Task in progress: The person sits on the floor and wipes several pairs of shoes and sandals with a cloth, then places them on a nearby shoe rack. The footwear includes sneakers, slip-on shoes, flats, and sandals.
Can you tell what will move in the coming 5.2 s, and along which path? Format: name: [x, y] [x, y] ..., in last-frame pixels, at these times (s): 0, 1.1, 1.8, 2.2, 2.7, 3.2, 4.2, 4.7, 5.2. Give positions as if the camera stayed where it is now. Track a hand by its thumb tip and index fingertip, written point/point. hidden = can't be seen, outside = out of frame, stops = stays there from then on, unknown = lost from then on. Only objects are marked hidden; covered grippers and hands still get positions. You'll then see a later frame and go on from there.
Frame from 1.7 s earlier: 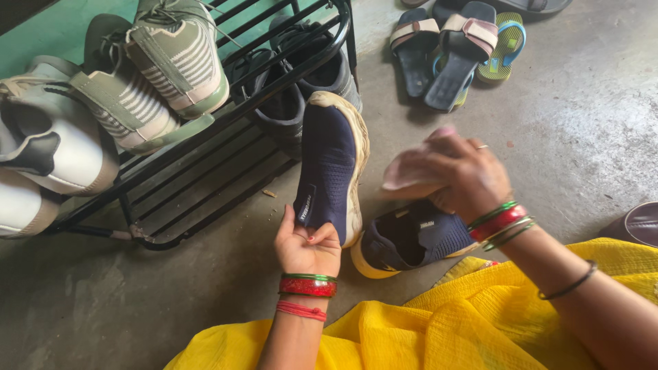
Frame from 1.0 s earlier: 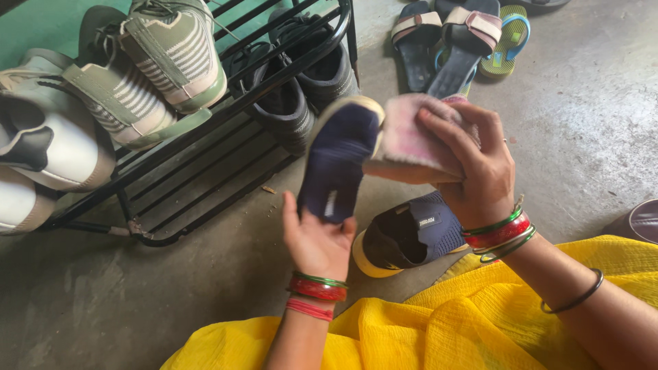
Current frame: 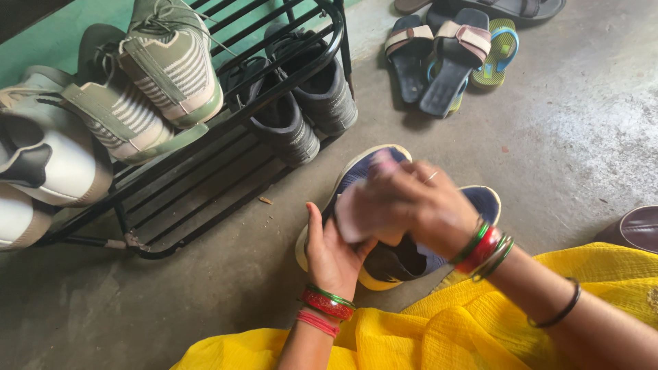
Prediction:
navy slip-on shoe: [344, 193] [367, 191] [345, 216] [345, 198] [353, 206] [358, 207] [366, 208] [364, 220] [361, 231]
navy slip-on shoe: [422, 252] [421, 238] [446, 196] [397, 172] [402, 189] [407, 189] [419, 198] [422, 217] [426, 224]
pink cloth: [367, 203] [489, 150] stops
left hand: [305, 207]/[356, 194] [352, 217]/[345, 206] [374, 237]/[369, 216] [360, 236]/[360, 211] [340, 213]/[314, 202] [359, 229]/[335, 228] [374, 236]/[348, 236] [363, 239]/[363, 249] [360, 269]/[356, 260]
right hand: [401, 218]/[370, 211] [394, 241]/[401, 209] [429, 207]/[416, 205] [408, 221]/[389, 218] [414, 216]/[433, 179] [428, 195]/[446, 201] [440, 209]/[465, 197] [442, 226]/[448, 234] [457, 229]/[446, 222]

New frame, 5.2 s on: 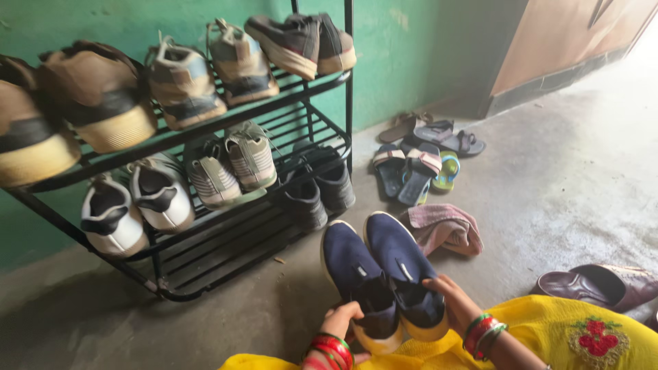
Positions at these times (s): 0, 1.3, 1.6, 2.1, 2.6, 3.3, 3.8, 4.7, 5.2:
navy slip-on shoe: [360, 280] [253, 260] [251, 264] [249, 259] [253, 253] [247, 248] stops
navy slip-on shoe: [405, 272] [288, 243] [283, 236] [289, 231] [289, 236] [281, 231] stops
maroon flat shoe: [584, 286] [584, 286] [584, 286] [584, 286] [584, 286] [584, 286] [584, 286] [535, 285] [462, 293]
maroon flat shoe: [640, 288] [640, 288] [640, 288] [640, 288] [640, 288] [640, 288] [640, 288] outside [581, 255]
left hand: [359, 312]/[353, 309] [253, 268]/[246, 262] [251, 265]/[233, 257] [251, 267]/[238, 269] [264, 256]/[242, 256] [341, 264]/[321, 220] [487, 282]/[479, 235] [498, 297]/[510, 294] [433, 311]/[436, 298]
right hand: [427, 281]/[419, 279] [314, 244]/[310, 257] [303, 235]/[300, 249] [296, 229]/[308, 227] [306, 248]/[313, 240] [335, 219]/[333, 209] [472, 209]/[466, 198] [615, 326]/[596, 300] [566, 253]/[560, 236]

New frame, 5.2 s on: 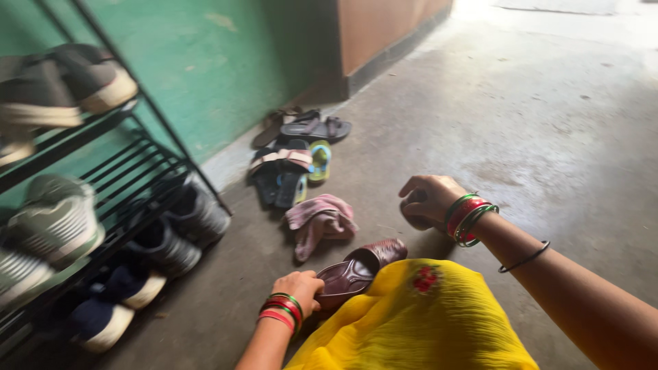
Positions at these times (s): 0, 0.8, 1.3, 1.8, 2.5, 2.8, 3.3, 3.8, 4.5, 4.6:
pink cloth: [321, 223] [321, 223] [321, 223] [330, 268] [329, 247] [297, 248] [263, 254] [232, 247] [238, 254] [250, 248]
maroon flat shoe: [358, 271] [214, 313] [209, 297] [213, 294] [219, 287] [222, 285] [219, 296] [218, 301] [218, 302] [219, 296]
maroon flat shoe: [419, 209] [237, 296] [232, 287] stops
left hand: [318, 307]/[318, 292] [243, 363]/[239, 349] [271, 333]/[267, 319] [246, 332]/[237, 328] [258, 333]/[247, 295] [255, 333]/[252, 293] [254, 330]/[258, 298] [254, 328]/[259, 294] stops
right hand: [409, 210]/[404, 195] [275, 320]/[265, 325] [335, 267]/[319, 236] [315, 263]/[326, 230] [323, 281]/[306, 244] [306, 253]/[296, 215] [283, 291]/[255, 267] [260, 276]/[244, 266] [270, 285]/[241, 277] [281, 267]/[255, 259]

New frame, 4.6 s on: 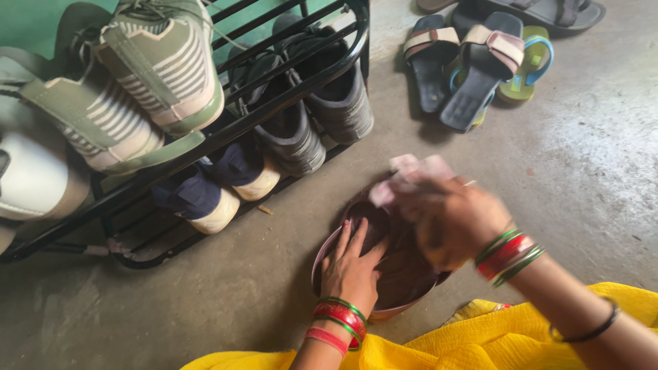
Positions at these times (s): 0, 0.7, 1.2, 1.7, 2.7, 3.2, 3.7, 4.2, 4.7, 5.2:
pink cloth: [416, 190] [447, 192] [458, 212] [454, 203] [461, 162] [415, 195] [424, 185] [407, 189] [396, 194] [406, 184]
maroon flat shoe: [352, 234] [364, 224] [364, 219] [364, 222] [361, 211] [323, 214] [388, 217] [398, 211] [419, 198] [409, 208]
maroon flat shoe: [408, 269] [408, 269] [408, 269] [408, 269] [414, 246] [378, 226] [436, 286] stops
left hand: [374, 275]/[388, 239] [376, 274]/[386, 239] [374, 271]/[381, 238] [382, 274]/[381, 240] [376, 264]/[363, 260] [362, 268]/[347, 260] [352, 262]/[351, 233] [360, 262]/[356, 240] [367, 271]/[366, 244] [372, 274]/[367, 245]
right hand: [437, 225]/[403, 198] [456, 206]/[428, 192] [479, 220]/[451, 224] [460, 215]/[436, 206] [468, 176]/[450, 160] [439, 224]/[406, 210] [436, 212]/[412, 201] [428, 214]/[403, 210] [415, 236]/[381, 225] [420, 230]/[395, 204]

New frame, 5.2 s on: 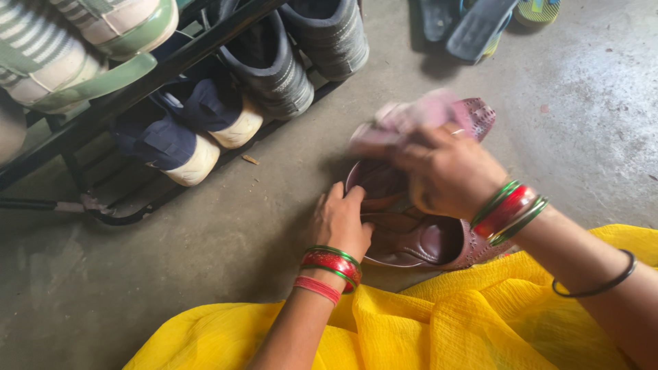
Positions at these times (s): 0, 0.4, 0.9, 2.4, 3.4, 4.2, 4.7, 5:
pink cloth: [409, 128] [470, 120] [479, 113] [455, 122] [414, 132] [411, 144] [398, 182] [406, 168]
maroon flat shoe: [411, 156] [412, 158] [411, 161] [398, 177] [336, 149] stops
maroon flat shoe: [434, 241] [434, 241] [434, 241] [439, 240] [394, 214] [397, 214] [398, 206] [398, 206]
left hand: [369, 226]/[364, 196] [365, 227]/[368, 202] [369, 226]/[365, 204] [383, 227]/[389, 222] [368, 220]/[362, 200] [365, 222]/[361, 202] [359, 222]/[357, 200] [367, 223]/[361, 205]
right hand: [423, 179]/[396, 151] [465, 122]/[463, 104] [466, 119]/[458, 93] [471, 131]/[455, 110] [433, 186]/[379, 156] [436, 179]/[415, 171] [426, 213]/[413, 213] [440, 195]/[427, 192]

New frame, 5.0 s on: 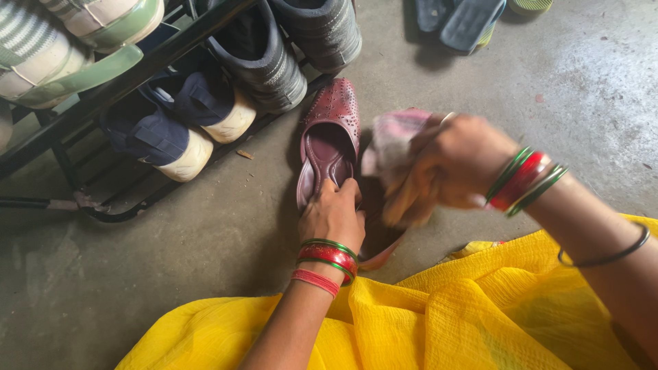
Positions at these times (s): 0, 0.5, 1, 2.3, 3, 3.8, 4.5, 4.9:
pink cloth: [399, 159] [416, 135] [441, 108] [511, 95] stops
maroon flat shoe: [329, 144] [328, 145] [329, 144] [334, 154] [355, 144] [352, 154] [105, 248] [137, 220]
maroon flat shoe: [385, 200] [385, 200] [385, 200] [409, 182] [422, 128] [415, 146] [99, 275] [79, 221]
left hand: [361, 216]/[354, 198] [365, 215]/[356, 200] [365, 216]/[357, 198] [315, 195]/[319, 165] [351, 187]/[331, 183] [354, 204]/[347, 180] [101, 315]/[108, 274] [155, 252]/[139, 226]
right hand: [432, 186]/[419, 182] [445, 157]/[430, 154] [462, 146]/[438, 134] [436, 162]/[440, 105] [452, 151]/[469, 153] [429, 156]/[451, 149] [230, 251]/[227, 193] [163, 192]/[137, 160]

